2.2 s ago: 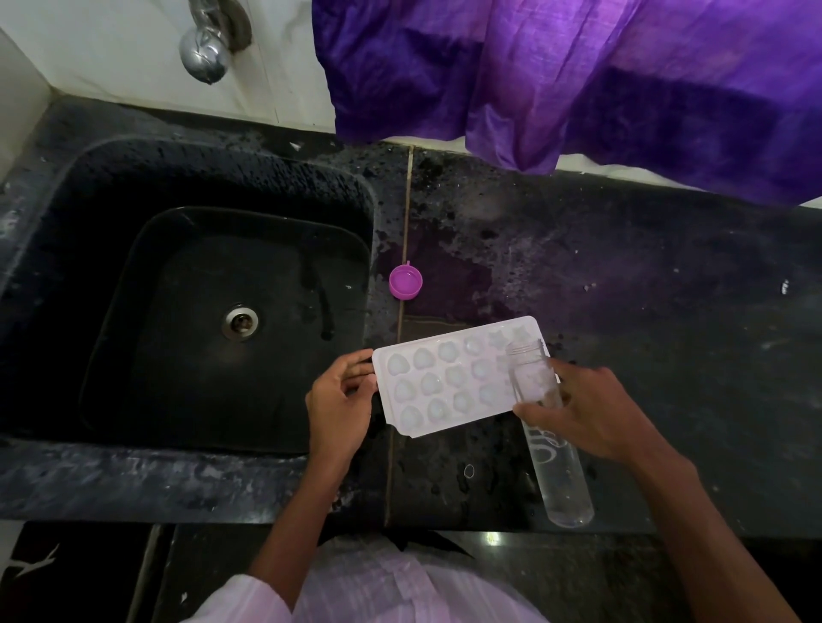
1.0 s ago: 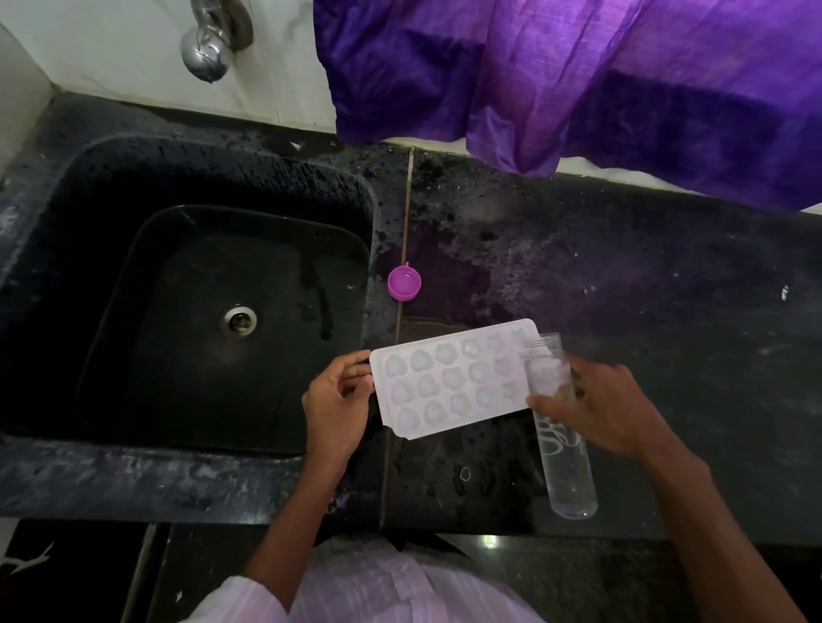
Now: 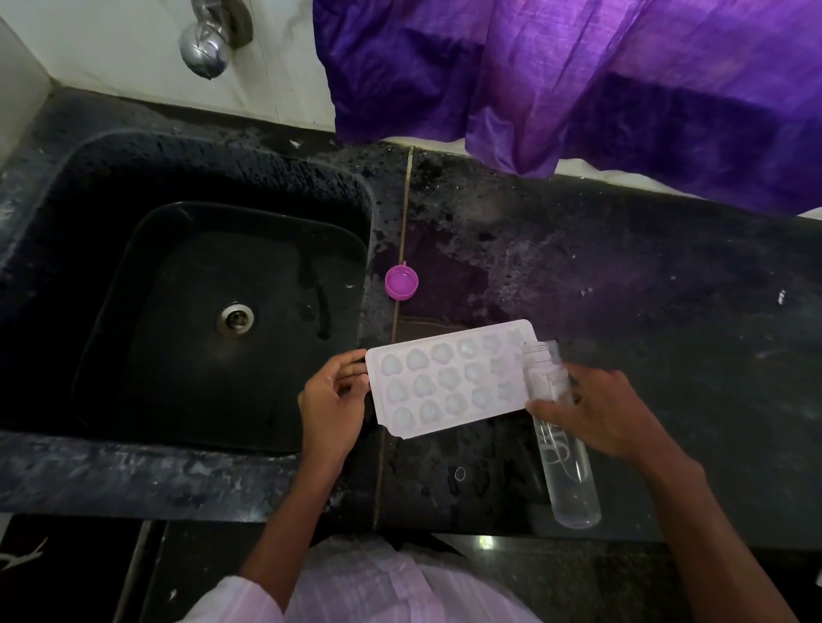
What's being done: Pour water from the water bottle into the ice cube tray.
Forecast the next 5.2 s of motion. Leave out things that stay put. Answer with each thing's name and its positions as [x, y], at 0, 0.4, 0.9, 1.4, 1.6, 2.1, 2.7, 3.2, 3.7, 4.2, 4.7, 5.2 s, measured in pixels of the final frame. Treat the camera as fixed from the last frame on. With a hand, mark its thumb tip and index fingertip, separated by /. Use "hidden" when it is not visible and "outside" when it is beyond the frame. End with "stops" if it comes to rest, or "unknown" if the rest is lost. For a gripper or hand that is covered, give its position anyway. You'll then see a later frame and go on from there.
clear plastic water bottle: [561, 438] [555, 436] [496, 466] [485, 478] [484, 481] [485, 482] [489, 498] [491, 510] [491, 518] [500, 493] [511, 481] [513, 482]
right hand: [529, 401]/[540, 381] [528, 411]/[539, 381] [464, 450]/[478, 396] [443, 457]/[464, 399] [440, 461]/[460, 390] [440, 458]/[469, 384] [448, 474]/[462, 427] [448, 484]/[466, 447] [449, 490]/[461, 450] [465, 479]/[476, 431] [472, 454]/[488, 416] [471, 454]/[487, 417]

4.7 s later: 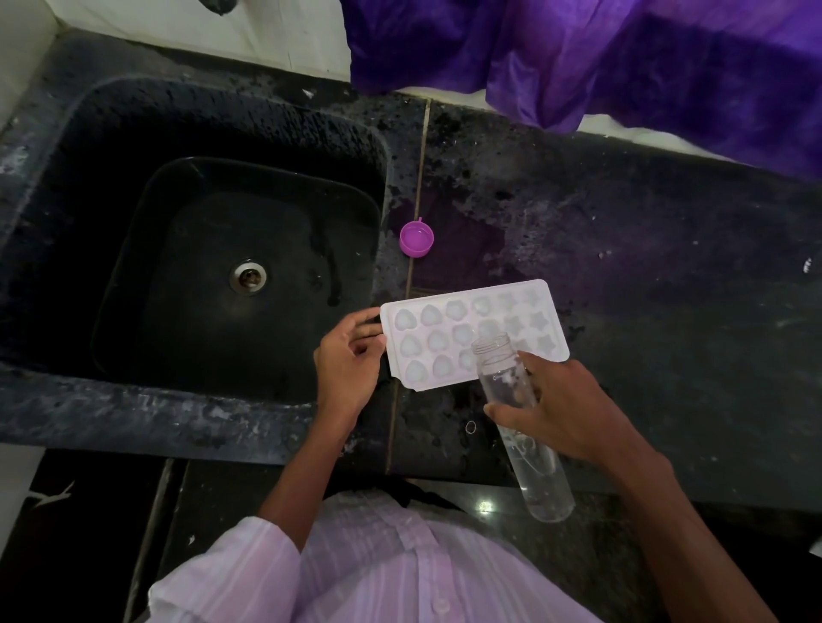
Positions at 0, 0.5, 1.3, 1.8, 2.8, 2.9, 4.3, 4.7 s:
clear plastic water bottle: [523, 432] [525, 432] [530, 443] [530, 454] [539, 429] [540, 429] [551, 451] [552, 444]
right hand: [485, 404]/[501, 371] [484, 404]/[500, 371] [490, 418]/[504, 379] [489, 425]/[504, 397] [498, 401]/[515, 365] [500, 400]/[515, 365] [510, 418]/[530, 391] [516, 413]/[530, 385]

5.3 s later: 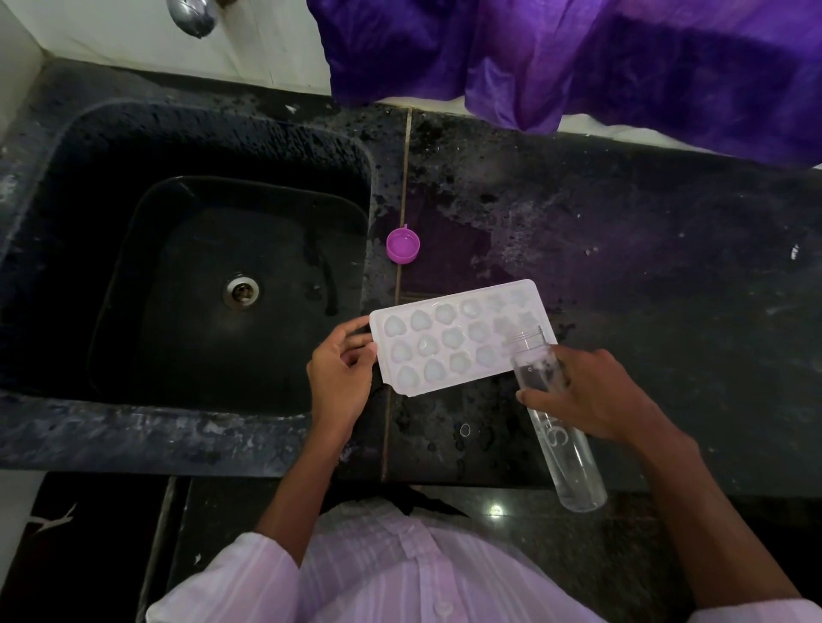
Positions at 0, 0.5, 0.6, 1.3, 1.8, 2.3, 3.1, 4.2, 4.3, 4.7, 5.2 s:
clear plastic water bottle: [556, 421] [555, 421] [558, 426] [564, 441] [565, 447] [565, 442] [578, 419] [587, 443] [586, 443] [567, 438] [522, 428]
right hand: [517, 391]/[536, 367] [522, 394]/[533, 356] [524, 397]/[533, 357] [523, 409]/[538, 384] [525, 413]/[543, 397] [528, 412]/[542, 389] [541, 384]/[563, 375] [548, 406]/[571, 400] [546, 406]/[569, 401] [531, 413]/[546, 387] [483, 404]/[499, 374]

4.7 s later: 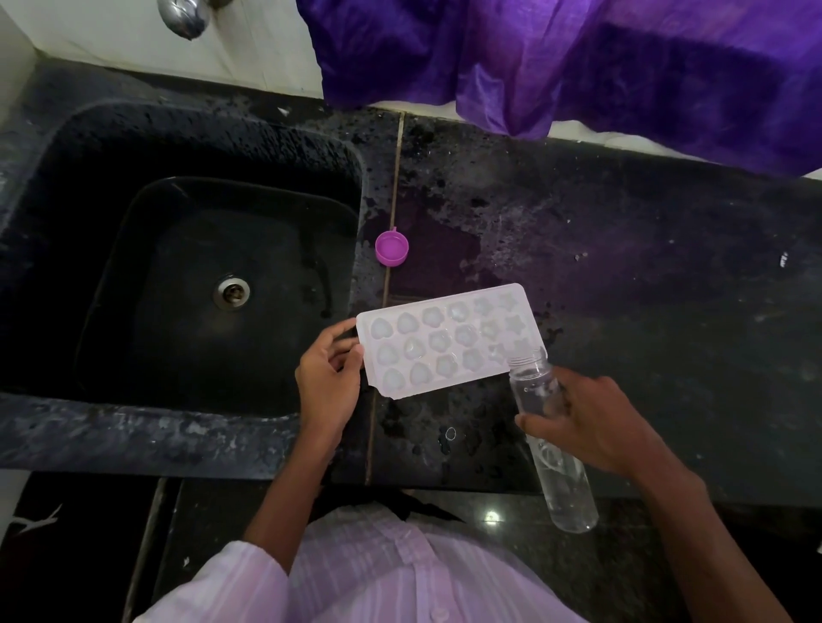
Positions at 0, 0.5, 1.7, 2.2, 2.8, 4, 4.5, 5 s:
clear plastic water bottle: [551, 443] [505, 432] [525, 410] [449, 363] [319, 320] [364, 228] stops
pink bottle cap: [392, 248] [392, 248] [392, 248] [392, 248] [390, 249] [392, 161] [393, 184] [392, 183]
left hand: [357, 349]/[358, 321] [358, 350]/[357, 320] [353, 350]/[351, 323] [435, 397]/[416, 325] [351, 345]/[297, 289] [378, 257]/[356, 207] [378, 260]/[366, 210] [375, 259]/[366, 201]
right hand: [515, 417]/[531, 391] [466, 408]/[485, 378] [499, 404]/[517, 358] [420, 375]/[438, 316] [387, 278]/[390, 248] [342, 181]/[367, 126] [347, 213]/[370, 161] [359, 212]/[354, 143]

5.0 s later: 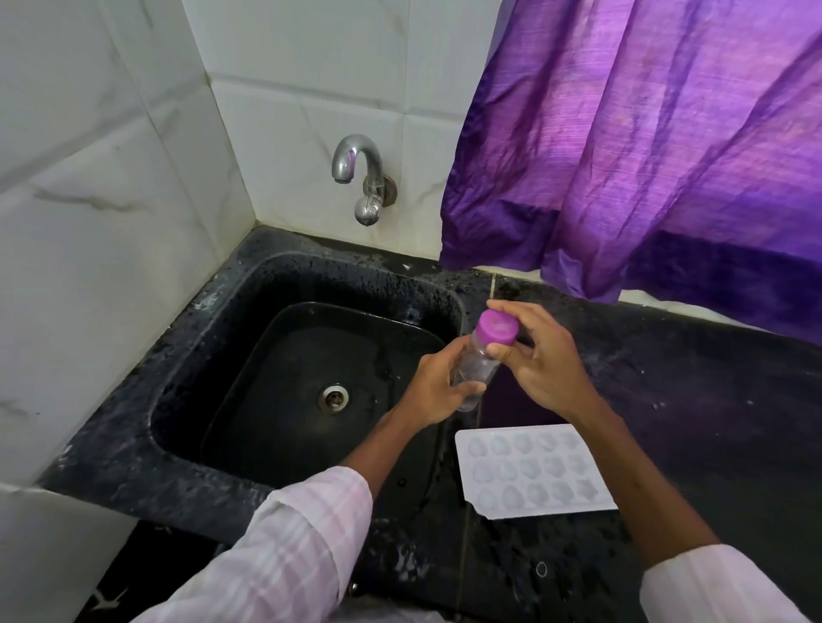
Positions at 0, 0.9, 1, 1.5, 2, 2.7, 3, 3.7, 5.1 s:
left hand: [485, 385]/[481, 340] [500, 370]/[489, 329] [500, 368]/[489, 329] [495, 363]/[482, 322] [499, 363]/[486, 318] [494, 362]/[482, 322] stops
right hand: [486, 350]/[489, 304] [474, 332]/[491, 317] [470, 340]/[486, 314] [486, 346]/[489, 304] [471, 343]/[500, 312] [478, 355]/[484, 305] [481, 348]/[499, 311] [488, 348]/[472, 308] [485, 347]/[479, 313]

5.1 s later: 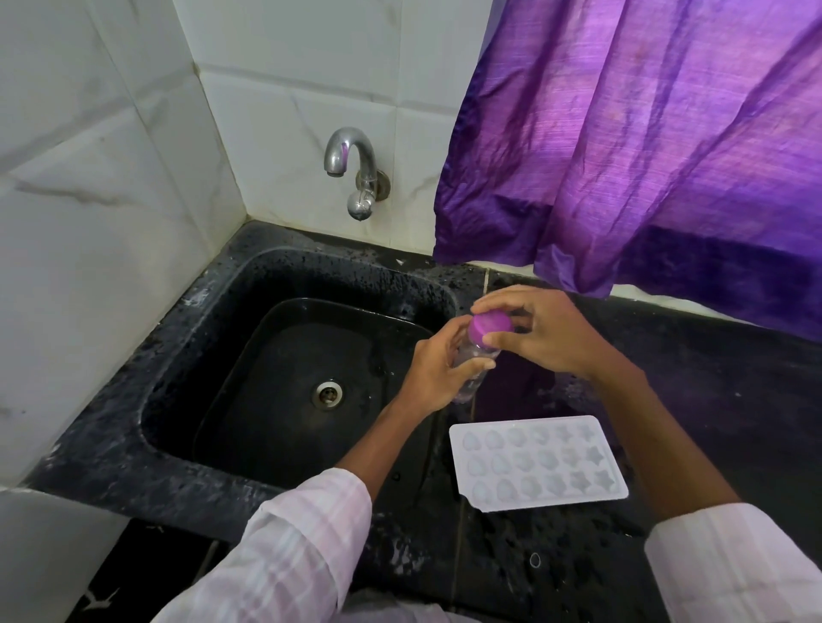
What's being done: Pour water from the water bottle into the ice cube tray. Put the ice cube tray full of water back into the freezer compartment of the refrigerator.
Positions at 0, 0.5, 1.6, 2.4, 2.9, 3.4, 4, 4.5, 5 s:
white ice cube tray: [538, 462] [538, 462] [538, 462] [538, 462] [541, 456] [546, 459] [546, 467] [545, 497] outside
clear plastic water bottle: [475, 361] [475, 360] [480, 349] [502, 332] stops
pink bottle cap: [491, 328] [490, 326] [497, 312] [517, 293] stops
left hand: [491, 361]/[474, 323] [491, 361]/[476, 323] [473, 371]/[469, 339] [478, 361]/[476, 333] [449, 452]/[448, 440] [455, 457]/[452, 437] [454, 464]/[445, 441] [452, 461]/[454, 434] [506, 582]/[525, 554]
right hand: [478, 342]/[473, 308] [479, 343]/[474, 307] [479, 370]/[481, 340] [503, 361]/[513, 331] [601, 438]/[600, 425] [612, 450]/[603, 447] [614, 456]/[606, 445] [636, 530]/[633, 514] outside

